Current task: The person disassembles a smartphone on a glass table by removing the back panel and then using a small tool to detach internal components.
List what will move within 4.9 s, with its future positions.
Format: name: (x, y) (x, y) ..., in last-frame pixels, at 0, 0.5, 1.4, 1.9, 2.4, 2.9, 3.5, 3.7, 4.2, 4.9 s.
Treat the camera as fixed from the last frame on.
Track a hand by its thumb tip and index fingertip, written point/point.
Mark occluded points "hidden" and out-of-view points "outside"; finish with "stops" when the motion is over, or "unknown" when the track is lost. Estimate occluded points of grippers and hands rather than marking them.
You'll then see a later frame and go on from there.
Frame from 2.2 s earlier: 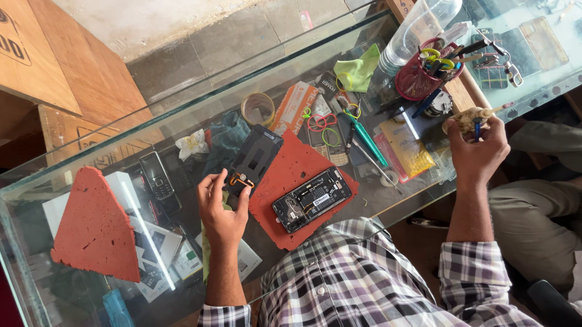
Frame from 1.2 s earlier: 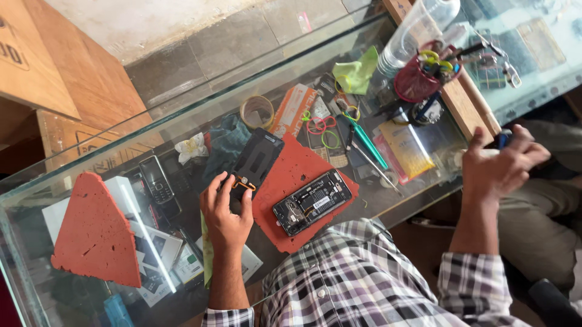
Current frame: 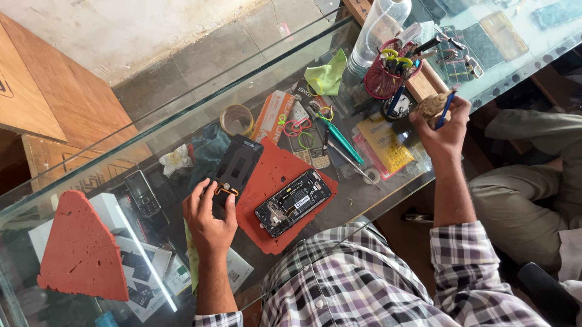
small blue screwdriver: (445, 110) (429, 132) (388, 109) (390, 138) (390, 172) (351, 205) (357, 203) (356, 206) (360, 217) (361, 215)
round metal speaker magnet: (397, 106) (397, 106) (388, 106) (384, 138) (371, 163) (314, 216) (316, 217) (315, 220) (317, 235) (317, 231)
left hand: (231, 198)/(215, 183) (231, 198)/(215, 184) (230, 197)/(215, 184) (230, 196)/(216, 183) (225, 197)/(210, 185) (312, 240)/(297, 216) (318, 235)/(310, 213) (316, 238)/(313, 217) (315, 245)/(317, 236) (313, 242)/(317, 228)
right hand: (415, 113)/(450, 99) (420, 125)/(425, 137) (382, 114)/(403, 90) (377, 147)/(399, 123) (371, 183)/(374, 149) (344, 235)/(317, 197) (353, 232)/(325, 207) (356, 231)/(325, 210) (354, 251)/(327, 220) (356, 245)/(328, 218)

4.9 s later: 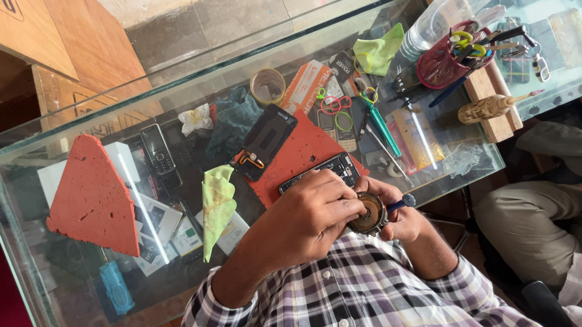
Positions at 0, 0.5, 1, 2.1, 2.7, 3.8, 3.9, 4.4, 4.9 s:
small blue screwdriver: (398, 204) (397, 198) (402, 196) (365, 208) (418, 167) (363, 191) (365, 187) (344, 174) (368, 179)
round metal speaker magnet: (366, 213) (372, 194) (373, 188) (354, 190) (395, 165) (438, 142) stops
opened black smartphone: (320, 174) (320, 174) (320, 174) (320, 174) (320, 174) (323, 175) (321, 176) (313, 164) (304, 159)
left hand: (355, 225)/(363, 210) (364, 219)/(361, 196) (356, 201)/(353, 183) (336, 196)/(337, 186) (322, 225)/(322, 219) (307, 215)/(305, 210) (306, 215)/(305, 209) (310, 211)/(309, 204) (300, 208)/(300, 195)
right hand: (391, 234)/(358, 203) (381, 219)/(369, 192) (373, 207)/(365, 185) (351, 207)/(362, 190) (404, 167)/(400, 174) (348, 199)/(358, 169) (345, 196)/(358, 161) (324, 183)/(348, 144) (356, 180)/(363, 160)

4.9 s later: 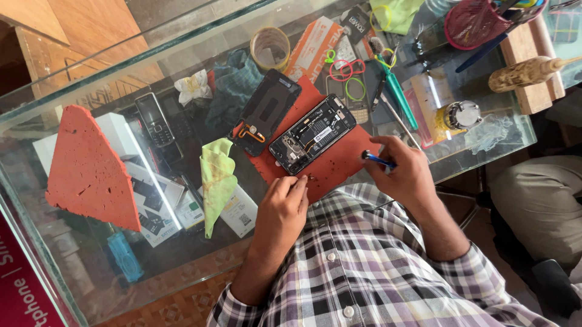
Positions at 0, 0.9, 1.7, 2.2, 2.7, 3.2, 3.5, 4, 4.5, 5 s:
small blue screwdriver: (378, 160) (399, 147) (430, 204) (417, 227) (408, 177) (414, 178) (415, 183) (415, 180) (461, 211) (391, 210)
left hand: (305, 189)/(305, 176) (316, 179)/(315, 182) (343, 215)/(312, 202) (348, 217)/(311, 206) (349, 211)/(311, 187) (349, 206)/(316, 181) (348, 198)/(317, 176) (342, 195)/(315, 178) (347, 203)/(312, 191) (346, 199)/(314, 186)
right hand: (365, 161)/(373, 139) (398, 163)/(389, 149) (411, 201)/(456, 185) (487, 233)/(393, 214) (397, 189)/(452, 158) (400, 189)/(461, 158) (395, 190)/(463, 175) (396, 186)/(461, 172) (461, 213)/(452, 187) (371, 209)/(420, 210)

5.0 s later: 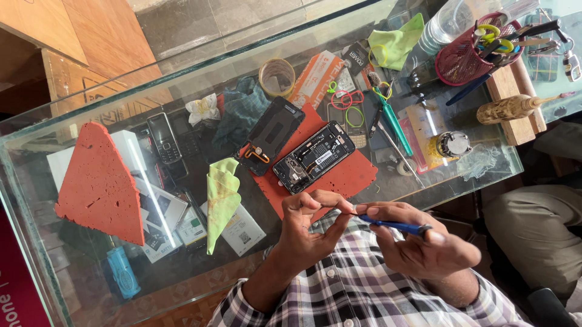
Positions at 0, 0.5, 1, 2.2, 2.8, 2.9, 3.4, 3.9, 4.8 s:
small blue screwdriver: (395, 225) (386, 229) (382, 225) (358, 146) (362, 147) (359, 145) (362, 146) (348, 150) (362, 146)
opened black smartphone: (314, 157) (314, 157) (314, 157) (319, 151) (328, 146) (333, 144) (331, 146) (330, 143) (324, 153)
left hand: (350, 215)/(320, 201) (347, 214)/(321, 200) (345, 210)/(322, 197) (345, 162)/(338, 134) (348, 161)/(343, 140) (349, 160)/(346, 138) (349, 160)/(348, 139) (349, 159)/(347, 138) (308, 191)/(305, 187)
right hand: (375, 225)/(423, 226) (365, 223)/(392, 214) (364, 217)/(397, 219) (358, 156)/(375, 141) (349, 147)/(373, 133) (349, 157)/(373, 137) (350, 152)/(378, 136) (356, 153)/(356, 148) (361, 151)/(369, 148)

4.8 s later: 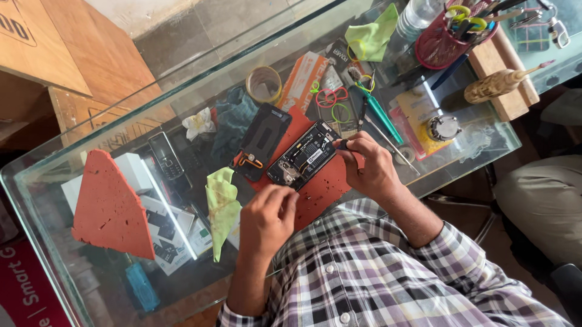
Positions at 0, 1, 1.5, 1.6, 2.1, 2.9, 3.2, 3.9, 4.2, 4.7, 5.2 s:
small blue screwdriver: (343, 145) (363, 175) (357, 181) (357, 181) (352, 189) (454, 131) (384, 175) (303, 202) (294, 209) (384, 173) (383, 182)
round metal speaker magnet: (444, 128) (444, 128) (444, 128) (444, 128) (444, 128) (442, 132) (381, 179) (312, 209) (304, 214) (370, 176) (364, 191)
left hand: (294, 195)/(290, 192) (301, 203)/(297, 203) (303, 204)/(298, 203) (300, 203)/(295, 203) (300, 199)/(295, 197) (289, 192)/(283, 181) (290, 203)/(288, 194) (273, 200)/(276, 193) (274, 200)/(278, 193) (291, 195)/(292, 188) (356, 203)/(353, 176)
right hand: (343, 150)/(348, 147) (368, 182)/(359, 165) (356, 188)/(351, 176) (354, 188)/(352, 177) (351, 196)/(350, 189) (430, 136)/(455, 118) (374, 192)/(378, 162) (318, 218)/(304, 188) (311, 219)/(298, 195) (365, 191)/(365, 157) (366, 211)/(360, 170)

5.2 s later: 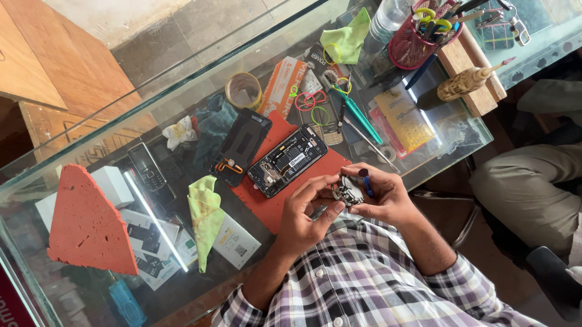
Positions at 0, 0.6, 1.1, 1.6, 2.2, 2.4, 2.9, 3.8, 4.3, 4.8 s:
small blue screwdriver: (367, 183) (388, 175) (404, 183) (392, 171) (401, 179) (405, 180) (395, 178) (390, 180) (396, 184) (394, 185)
round metal speaker magnet: (348, 192) (366, 180) (378, 180) (364, 183) (365, 184) (366, 185) (365, 187) (352, 179) stops
left hand: (341, 204)/(337, 177) (365, 195)/(356, 171) (380, 197)/(363, 173) (369, 203)/(355, 176) (368, 207)/(350, 178) (367, 208)/(352, 179) (360, 208)/(349, 178) (338, 192)/(335, 166) (335, 188)/(336, 164) (333, 185)/(338, 165)
right hand: (352, 212)/(344, 171) (374, 199)/(363, 164) (383, 195)/(381, 174) (374, 186)/(370, 180) (382, 194)/(374, 184) (376, 193)/(377, 186) (374, 185)/(374, 179) (370, 183)/(363, 171) (375, 181)/(367, 173) (370, 185)/(369, 177)

